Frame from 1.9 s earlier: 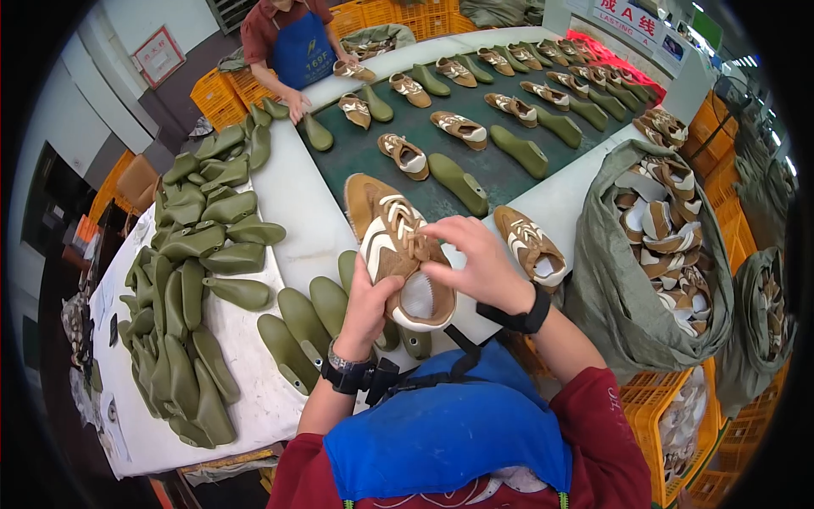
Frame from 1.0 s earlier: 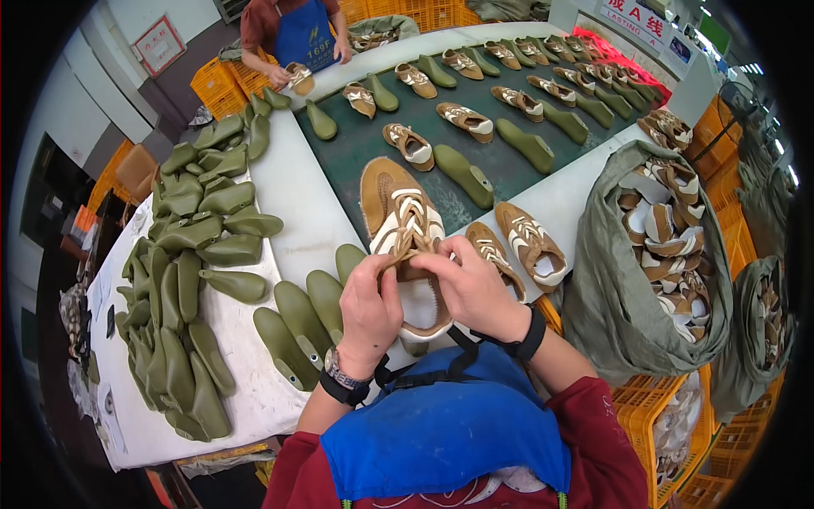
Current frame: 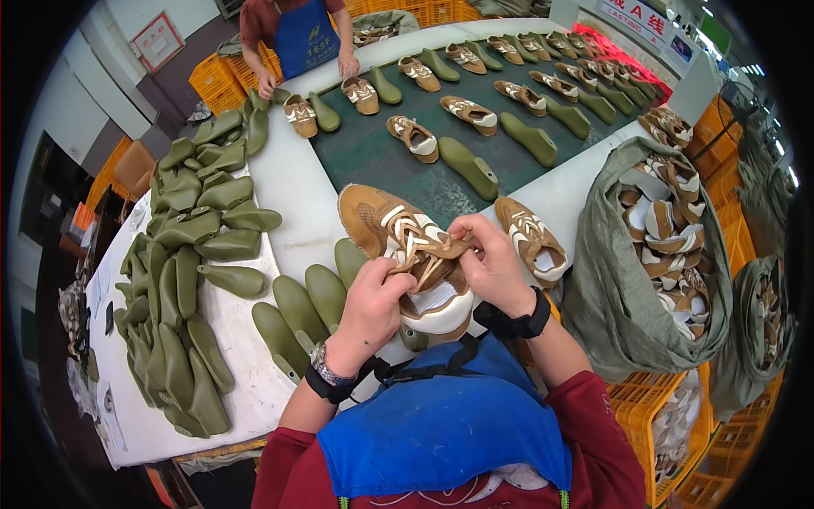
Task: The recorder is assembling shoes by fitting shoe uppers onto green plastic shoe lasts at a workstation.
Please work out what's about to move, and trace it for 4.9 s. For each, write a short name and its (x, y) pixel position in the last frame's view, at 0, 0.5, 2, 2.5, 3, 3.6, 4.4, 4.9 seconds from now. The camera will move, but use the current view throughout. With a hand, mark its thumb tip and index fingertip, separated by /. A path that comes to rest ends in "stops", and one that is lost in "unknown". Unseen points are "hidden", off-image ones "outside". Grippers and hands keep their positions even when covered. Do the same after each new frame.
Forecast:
brown and white shoe upper: (410, 258) (450, 276) (456, 282) (445, 270) (438, 293) (759, 213) (444, 329) (450, 298)
green plastic shoe last: (413, 336) (413, 336) (396, 196) (411, 189) stops
left hand: (399, 290)/(415, 280) (337, 326)/(326, 305) (337, 355)/(311, 331) (361, 307)/(346, 291) (359, 303)/(343, 292) (354, 304)/(340, 293) (364, 311)/(345, 289) (422, 310)/(414, 277)
right hand: (467, 251)/(451, 230) (470, 287)/(458, 269) (421, 224)/(410, 223) (452, 331)/(450, 318) (459, 341)/(469, 327) (768, 244)/(759, 242) (456, 370)/(465, 355) (437, 342)/(434, 335)

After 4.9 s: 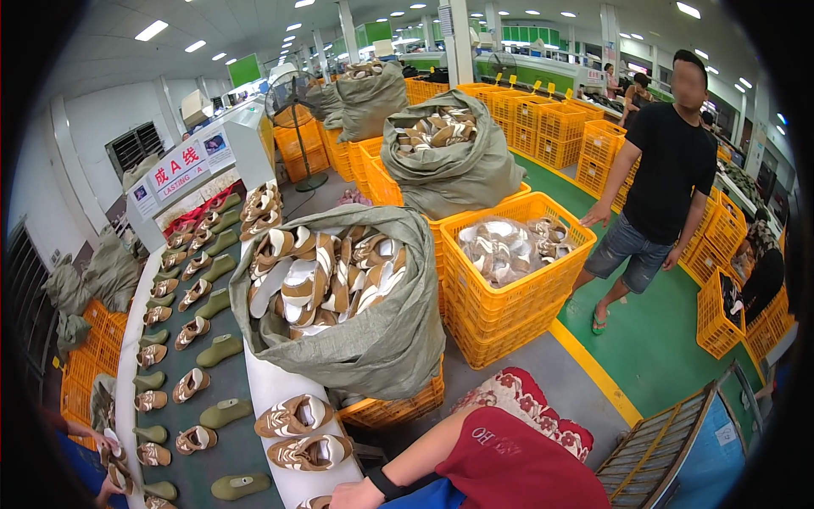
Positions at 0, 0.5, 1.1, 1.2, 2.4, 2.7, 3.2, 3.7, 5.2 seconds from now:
brown and white shoe upper: (318, 503) outside outside outside (203, 493) stops

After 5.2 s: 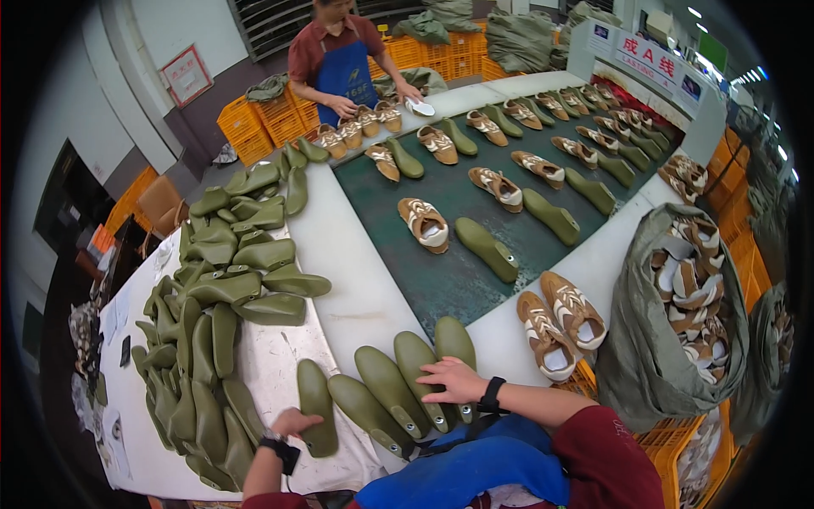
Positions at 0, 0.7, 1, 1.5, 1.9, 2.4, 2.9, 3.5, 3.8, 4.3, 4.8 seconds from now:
brown and white shoe upper: (546, 336) (546, 336) (546, 336) (546, 336) (546, 336) (546, 336) (546, 336) (543, 334) (487, 348) (466, 365) (478, 349)
green plastic shoe last: (457, 356) (456, 351) (443, 347) (442, 355) (424, 289) (422, 295) (432, 288) stops
green plastic shoe last: (315, 406) (337, 420) stops
green plastic shoe last: (422, 377) (432, 363) (426, 374) stops
green plastic shoe last: (392, 391) (390, 374) stops
left hand: (321, 419)/(307, 427) (441, 404)/(417, 380) (424, 387)/(408, 372) (430, 404)/(404, 387) (442, 409)/(424, 390) (445, 401)/(426, 385) (440, 403)/(423, 388) (436, 403)/(418, 385) (437, 402)/(414, 378) (449, 369)/(444, 355) (458, 378)/(460, 355)
right hand: (426, 401)/(422, 381) (438, 394)/(431, 374) (438, 384)/(426, 365) (445, 389)/(434, 356) (432, 310)/(425, 287) (434, 319)/(426, 289) (446, 353)/(435, 335) (554, 379)/(557, 369) (507, 404)/(511, 390) (490, 405)/(485, 382) (502, 365)/(503, 352)

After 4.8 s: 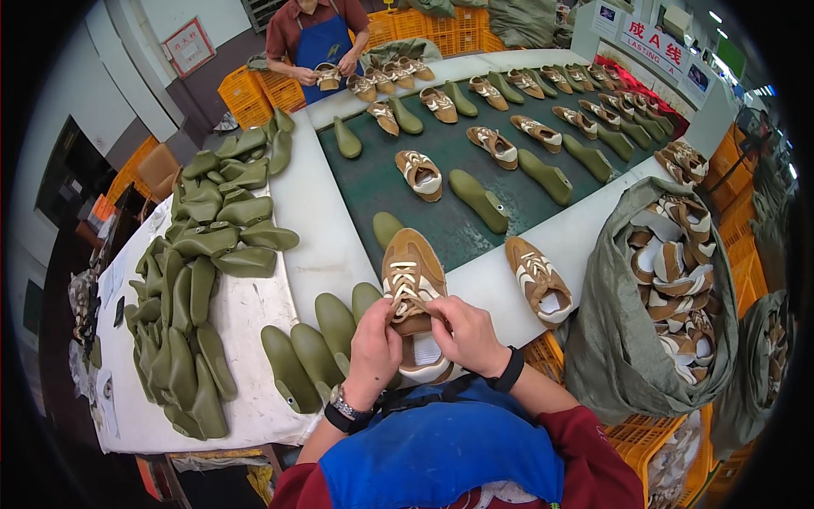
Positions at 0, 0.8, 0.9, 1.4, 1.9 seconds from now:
brown and white shoe upper: (415, 300) (401, 324) stops
right hand: (435, 318)/(433, 303) (415, 333)/(413, 320) (420, 337)/(416, 320) (558, 275)/(575, 253) (405, 391)/(392, 366)

